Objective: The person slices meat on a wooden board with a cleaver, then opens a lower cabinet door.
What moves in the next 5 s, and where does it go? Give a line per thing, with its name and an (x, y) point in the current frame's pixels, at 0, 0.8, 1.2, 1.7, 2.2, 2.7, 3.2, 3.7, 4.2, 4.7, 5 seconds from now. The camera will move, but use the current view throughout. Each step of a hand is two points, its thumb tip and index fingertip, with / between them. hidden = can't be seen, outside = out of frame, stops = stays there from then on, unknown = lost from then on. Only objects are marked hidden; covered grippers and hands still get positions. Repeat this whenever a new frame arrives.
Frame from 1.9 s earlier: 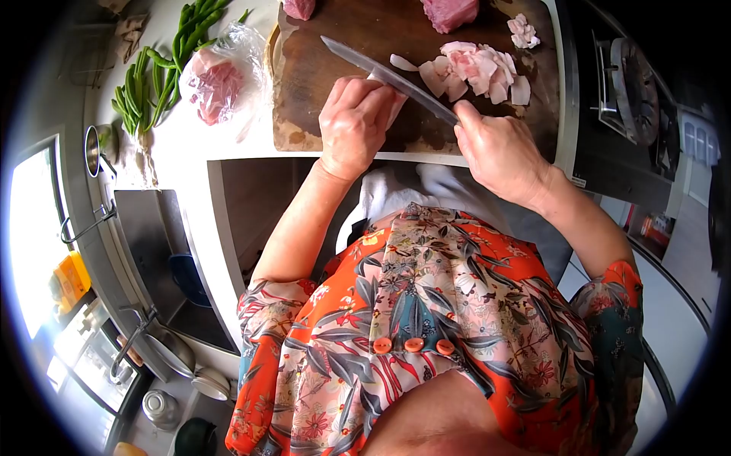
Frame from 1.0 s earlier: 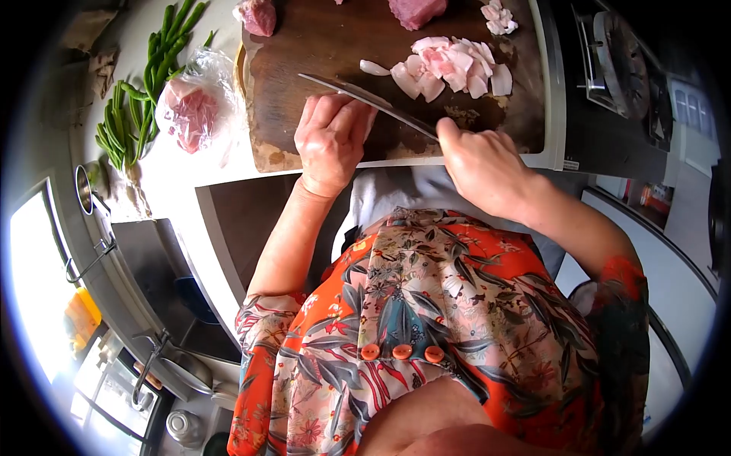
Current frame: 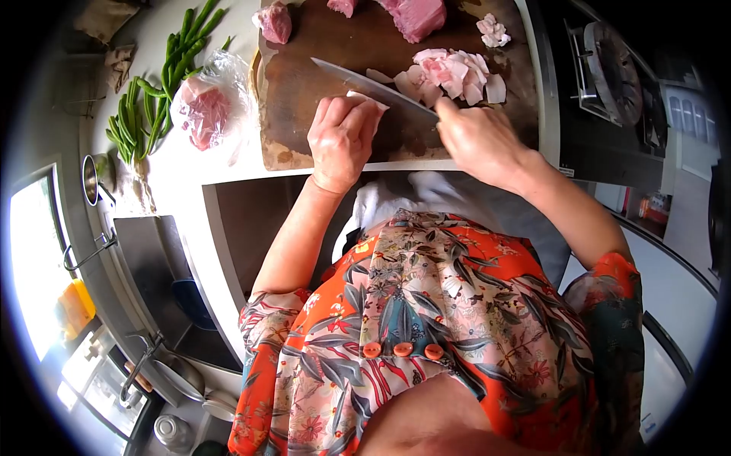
steel cleaver: (383, 91) (425, 116) (422, 95) (394, 87) (381, 85) (386, 103) (398, 112) (346, 87) (338, 86) (411, 50) (429, 66)
pale block of pork fat: (367, 109) (346, 113) (335, 115) (357, 102) (369, 97) (372, 108) (376, 114) (377, 114) (373, 114) (371, 108) (361, 107)
left hand: (374, 111)/(374, 107) (437, 73)/(439, 68) (303, 84)/(329, 65) (368, 115)/(352, 97) (368, 102)/(371, 95) (370, 110)/(373, 102) (370, 114)/(372, 101) (373, 114)/(378, 103) (377, 111)/(378, 101) (370, 104)/(371, 98) (323, 76)/(319, 69)
right hand: (441, 124)/(451, 121) (482, 142)/(487, 123) (470, 141)/(476, 133) (445, 129)/(451, 119) (446, 125)/(447, 115) (459, 146)/(457, 136) (470, 150)/(472, 146) (415, 119)/(420, 116) (415, 120)/(419, 114) (468, 101)/(470, 94) (488, 116)/(496, 111)

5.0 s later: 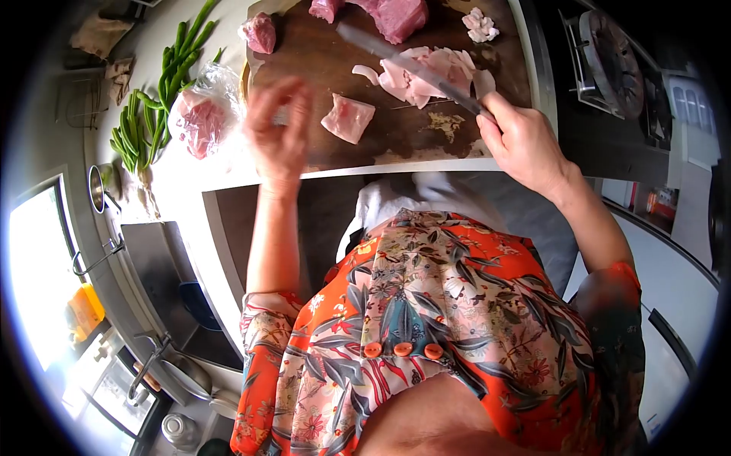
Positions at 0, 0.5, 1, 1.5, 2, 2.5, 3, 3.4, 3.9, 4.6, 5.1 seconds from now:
steel cleaver: (417, 71) (424, 81) (388, 90) (372, 91) (382, 107) (350, 93) (382, 90) (368, 89) (368, 87) (381, 101) (335, 83)
pale block of pork fat: (347, 117) (339, 121) (346, 113) (354, 112) (364, 112) (367, 117) (364, 111) (364, 115) (371, 112) (367, 113) (372, 117)
left hand: (307, 88)/(303, 81) (324, 123)/(350, 97) (359, 120)/(343, 100) (363, 116)/(363, 108) (373, 116)/(373, 109) (377, 123)/(376, 114) (371, 114)/(373, 106) (365, 114)/(368, 107) (373, 113)/(374, 107) stops
right hand: (481, 121)/(490, 115) (473, 135)/(481, 133) (437, 128)/(447, 125) (433, 138)/(439, 128) (446, 157)/(448, 151) (418, 134)/(423, 131) (441, 135)/(450, 130) (427, 139)/(439, 133) (429, 131)/(438, 128) (439, 148)/(450, 142) (407, 127)/(409, 120)

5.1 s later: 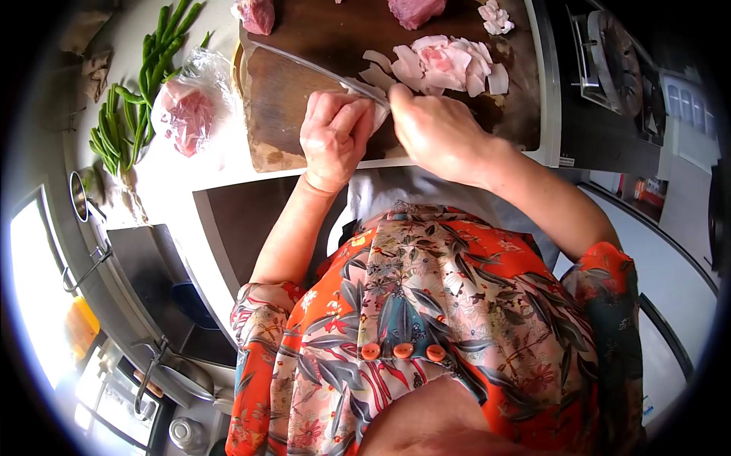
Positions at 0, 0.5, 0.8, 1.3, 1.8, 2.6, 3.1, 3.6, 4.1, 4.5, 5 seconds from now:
steel cleaver: (328, 73) (385, 97) (418, 73) (390, 81) (395, 76) (364, 95) (389, 109) (348, 93) (323, 82) (381, 64) (353, 86)
pale block of pork fat: (369, 109) (369, 109) (361, 107) (339, 96) (342, 110) (350, 108) (356, 109) (355, 106) (353, 108) (343, 112) (343, 108)
left hand: (366, 109)/(369, 104) (366, 107)/(369, 102) (342, 100)/(340, 91) (340, 104)/(329, 78) (320, 118)/(333, 105) (353, 112)/(350, 105) (356, 111)/(357, 105) (356, 111)/(357, 105) (356, 110)/(355, 105) (344, 110)/(340, 100) (352, 119)/(352, 112)
right hand: (406, 120)/(407, 112) (447, 142)/(459, 139) (474, 126)/(485, 126) (444, 128)/(459, 127) (445, 125)/(459, 125) (426, 141)/(436, 136) (453, 160)/(463, 155) (424, 138)/(427, 133) (393, 118)/(403, 113) (440, 118)/(455, 116) (416, 134)/(426, 127)

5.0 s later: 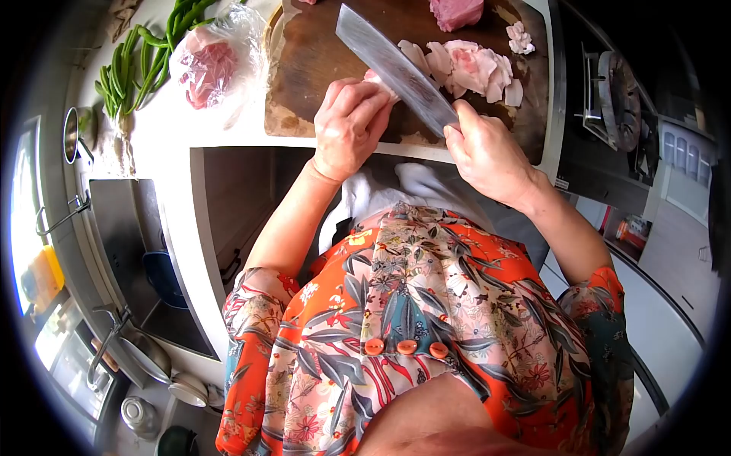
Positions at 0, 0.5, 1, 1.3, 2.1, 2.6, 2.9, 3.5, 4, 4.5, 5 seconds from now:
steel cleaver: (396, 71) (391, 77) (410, 96) (382, 75) (399, 58) (386, 57) (382, 72) (407, 98) (362, 73) (409, 76) (380, 76)
right hand: (448, 130)/(458, 125) (447, 133)/(462, 130) (462, 148)/(472, 141) (449, 128)/(453, 128) (455, 112)/(467, 115) (441, 102)/(454, 104) (438, 122)/(452, 123) (461, 151)/(469, 141) (428, 124)/(439, 117) (464, 126)/(475, 120) (436, 125)/(448, 123)

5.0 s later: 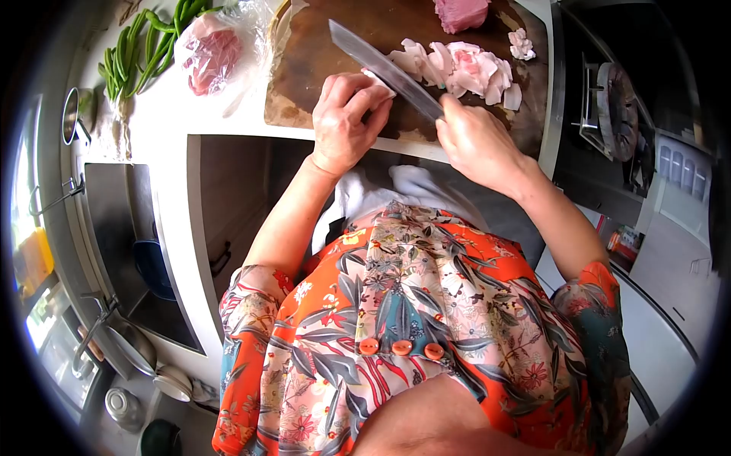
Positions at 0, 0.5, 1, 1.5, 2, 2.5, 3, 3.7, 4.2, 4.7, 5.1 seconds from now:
steel cleaver: (388, 71) (390, 71) (400, 80) (376, 70) (396, 87) (413, 71) (381, 63) (387, 70) (412, 100) (376, 76) (406, 64)
left hand: (386, 98)/(387, 90) (375, 106)/(378, 92) (382, 105)/(383, 93) (383, 106)/(385, 92) (389, 107)/(389, 94) (387, 107)/(387, 94) (387, 108)/(385, 96) (386, 109)/(386, 97) (388, 108)/(388, 97) (387, 109)/(386, 99) (382, 112)/(377, 93)
right hand: (441, 122)/(453, 121) (448, 127)/(461, 126) (452, 134)/(466, 132) (441, 122)/(453, 121) (449, 134)/(461, 130) (466, 122)/(474, 116) (432, 110)/(445, 112) (444, 125)/(457, 123) (468, 151)/(480, 148) (432, 125)/(444, 120) (457, 118)/(471, 120)

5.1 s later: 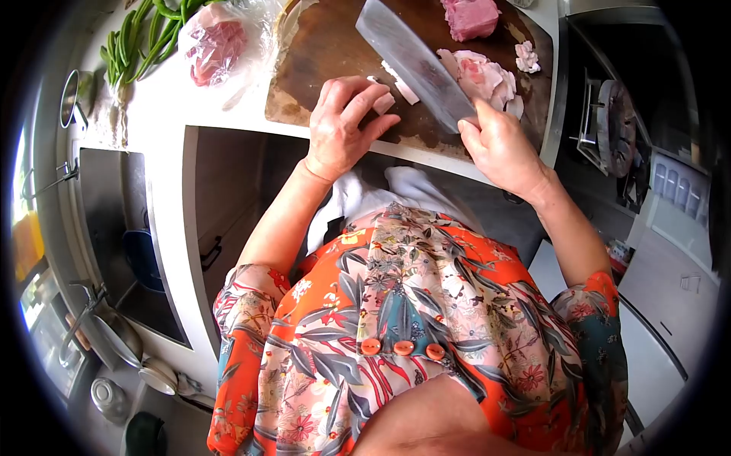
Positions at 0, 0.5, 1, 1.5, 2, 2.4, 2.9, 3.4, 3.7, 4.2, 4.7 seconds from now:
steel cleaver: (415, 65) (389, 75) (418, 97) (411, 90) (370, 66) (351, 56) (418, 83) (382, 75) (406, 79) (415, 101) (353, 60)
right hand: (462, 122)/(475, 125) (443, 129)/(457, 128) (470, 156)/(482, 154) (468, 142)/(481, 141) (426, 116)/(438, 112) (406, 100)/(418, 98) (468, 138)/(482, 137) (433, 123)/(448, 126) (458, 134)/(472, 138) (470, 158)/(484, 157) (408, 109)/(419, 103)

